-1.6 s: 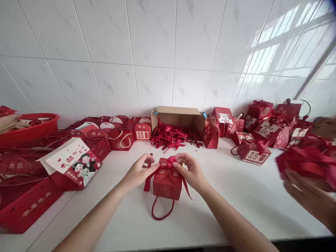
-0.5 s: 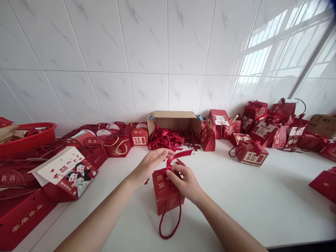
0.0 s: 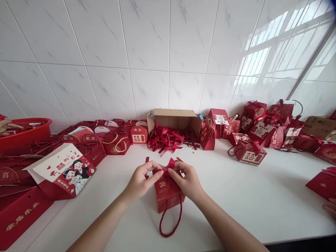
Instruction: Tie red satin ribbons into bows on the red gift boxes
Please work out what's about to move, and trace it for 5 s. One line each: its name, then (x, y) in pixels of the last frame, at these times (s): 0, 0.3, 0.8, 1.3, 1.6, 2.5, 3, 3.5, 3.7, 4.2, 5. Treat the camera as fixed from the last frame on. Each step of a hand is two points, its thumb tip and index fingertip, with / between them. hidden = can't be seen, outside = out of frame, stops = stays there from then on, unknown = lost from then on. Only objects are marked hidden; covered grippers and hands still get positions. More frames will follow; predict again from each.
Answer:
red gift box with rope handle: (170, 192) (169, 191) (169, 191) (171, 190) (172, 191) (169, 197) stops
red satin ribbon: (167, 169) (168, 170) (167, 170) (168, 169) (169, 170) (170, 174) (168, 179) (166, 187) (169, 191) stops
left hand: (164, 171)/(162, 174) (165, 175)/(161, 178) (163, 174)/(163, 176) (164, 169)/(164, 170) (165, 171)/(165, 172) (166, 172)/(166, 175) (166, 173)/(167, 178) (163, 171)/(164, 174) (164, 171)/(163, 174) (166, 180)/(161, 179) (164, 176)/(162, 178)
right hand: (169, 169)/(173, 175) (169, 170)/(174, 169) (168, 174)/(165, 173) (170, 171)/(169, 178) (170, 170)/(173, 179) (177, 177)/(173, 177) (172, 173)/(170, 167) (177, 181)/(163, 189) (180, 183)/(165, 192) (178, 182)/(164, 192) (178, 181)/(165, 193)

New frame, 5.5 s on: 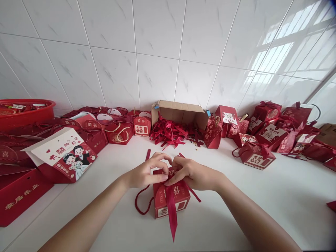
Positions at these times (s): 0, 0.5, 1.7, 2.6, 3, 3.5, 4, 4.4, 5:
red gift box with rope handle: (172, 197) (173, 193) (173, 172) (175, 164) (172, 162) (170, 164) (170, 168) (165, 168) (159, 175)
red satin ribbon: (169, 188) (170, 185) (173, 176) (173, 173) (173, 173) (171, 173) (172, 174) (170, 173) (164, 172)
left hand: (167, 177)/(163, 181) (169, 176)/(162, 180) (174, 177)/(165, 181) (176, 175)/(166, 180) (175, 180)/(160, 179) (174, 175)/(169, 177) (175, 178)/(171, 178) (174, 174)/(168, 176) (168, 166)/(159, 174)
right hand: (179, 177)/(165, 187) (181, 176)/(166, 188) (183, 170)/(187, 158) (178, 173)/(191, 174) (181, 171)/(195, 169) (182, 172)/(195, 171) (183, 176)/(194, 174) (182, 174)/(194, 174) (167, 178)/(167, 179)

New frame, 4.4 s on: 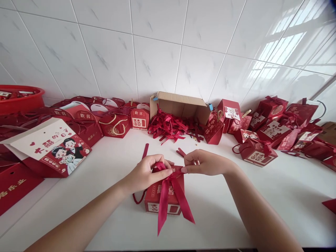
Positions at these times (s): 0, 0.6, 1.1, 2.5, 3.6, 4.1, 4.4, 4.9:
red gift box with rope handle: (165, 195) (162, 197) (162, 198) (297, 174) (290, 156) stops
red satin ribbon: (169, 176) (164, 175) (165, 175) (295, 148) stops
red and cream gift box with cartoon couple: (49, 148) (49, 148) (49, 148) (49, 148) (49, 148) (49, 148) (104, 152) (158, 155)
left hand: (172, 172)/(167, 174) (166, 164)/(157, 172) (166, 162)/(159, 173) (164, 149)/(165, 156) (171, 178)/(171, 167) unknown
right hand: (181, 172)/(194, 172) (165, 177)/(165, 177) (168, 179)/(169, 183) (292, 149)/(288, 150) (163, 173)/(160, 162) (163, 174)/(159, 163) (162, 173)/(159, 163) (168, 168)/(165, 163)

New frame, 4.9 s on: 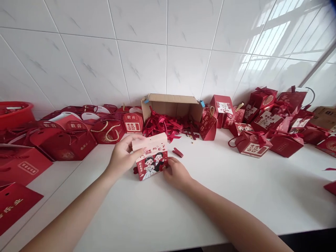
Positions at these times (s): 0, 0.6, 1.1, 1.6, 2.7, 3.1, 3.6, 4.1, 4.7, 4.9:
red and cream gift box with cartoon couple: (151, 158) (141, 159) (137, 156) stops
short dark red handle strap: (177, 152) (177, 152) (166, 171) (161, 174) (161, 179) (157, 176) (144, 172) (152, 187) (158, 186) (159, 186)
small metal rivet: hidden hidden hidden hidden hidden (186, 128) (151, 165) (167, 179) stops
left hand: (148, 148)/(144, 139) (140, 151)/(138, 150) (164, 182)/(162, 180) (156, 174)/(161, 175) (157, 177)/(162, 176) (156, 173)/(159, 173) (148, 168)/(146, 168) (155, 186)/(157, 181) (156, 181)/(158, 185) (158, 181)/(161, 184)
right hand: (165, 170)/(161, 165) (178, 155)/(179, 152) (170, 179)/(174, 175) (172, 157)/(171, 166) (190, 138)/(193, 136) (187, 128)/(186, 129) (157, 169)/(152, 166) (168, 178)/(168, 178) (170, 178)/(171, 178) (169, 179)/(170, 180)

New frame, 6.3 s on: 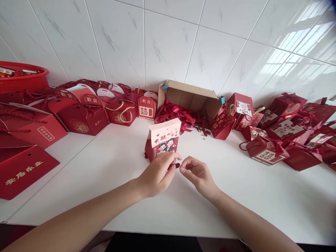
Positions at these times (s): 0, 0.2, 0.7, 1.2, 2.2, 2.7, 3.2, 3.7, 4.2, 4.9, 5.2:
red and cream gift box with cartoon couple: (164, 141) (164, 141) (164, 141) (164, 141) (164, 141) (167, 143) (175, 164) (175, 167) (174, 170) (174, 170) (175, 173)
short dark red handle strap: (176, 165) (176, 165) (176, 164) (178, 164) (181, 162) (181, 167) (209, 145) (206, 149) (194, 149) (207, 174) (190, 179)
small metal rivet: (180, 167) (180, 166) (180, 167) (181, 165) (183, 159) hidden hidden hidden hidden hidden hidden
left hand: (174, 165)/(181, 163) (174, 165)/(180, 162) (175, 164)/(180, 162) (177, 167)/(182, 167) (174, 162)/(177, 153) (165, 141)/(157, 120) (173, 154)/(164, 122) (176, 156)/(174, 152) (178, 158)/(176, 158) (177, 156)/(174, 157) (179, 163)/(179, 163)
right hand: (182, 168)/(181, 170) (182, 168)/(181, 170) (182, 168)/(182, 170) (182, 168)/(182, 169) (184, 164)/(185, 160) (184, 165)/(183, 164) (211, 153)/(209, 152) (205, 164)/(197, 168) (196, 165)/(185, 167) (218, 174)/(213, 178) (194, 173)/(187, 176)

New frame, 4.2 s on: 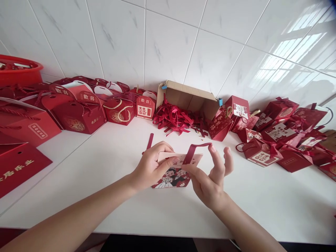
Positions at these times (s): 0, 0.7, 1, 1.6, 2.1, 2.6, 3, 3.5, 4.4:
red and cream gift box with cartoon couple: (174, 170) (175, 170) (176, 173) (177, 174) (184, 175) (186, 174) (190, 169) (186, 180) (187, 181)
short dark red handle strap: (193, 149) (207, 174) (190, 179) (189, 179) (189, 181) (181, 174) (168, 164) (180, 185) (172, 192)
small metal rivet: hidden hidden hidden hidden (190, 173) (191, 172) (196, 169) hidden hidden
left hand: (177, 158)/(175, 158) (176, 156)/(173, 157) (178, 163)/(178, 163) (179, 168)/(180, 167) (181, 177)/(183, 174) (182, 172)/(176, 155) (171, 171)/(171, 168) (177, 173)/(189, 177) (177, 177)/(191, 187)
right hand: (195, 165)/(184, 167) (217, 174)/(212, 177) (193, 174)/(187, 176) (195, 173)/(186, 173) (192, 171)/(202, 161) (192, 173)/(204, 173) (198, 174)/(210, 174) (194, 199)/(205, 196) (194, 196)/(205, 196)

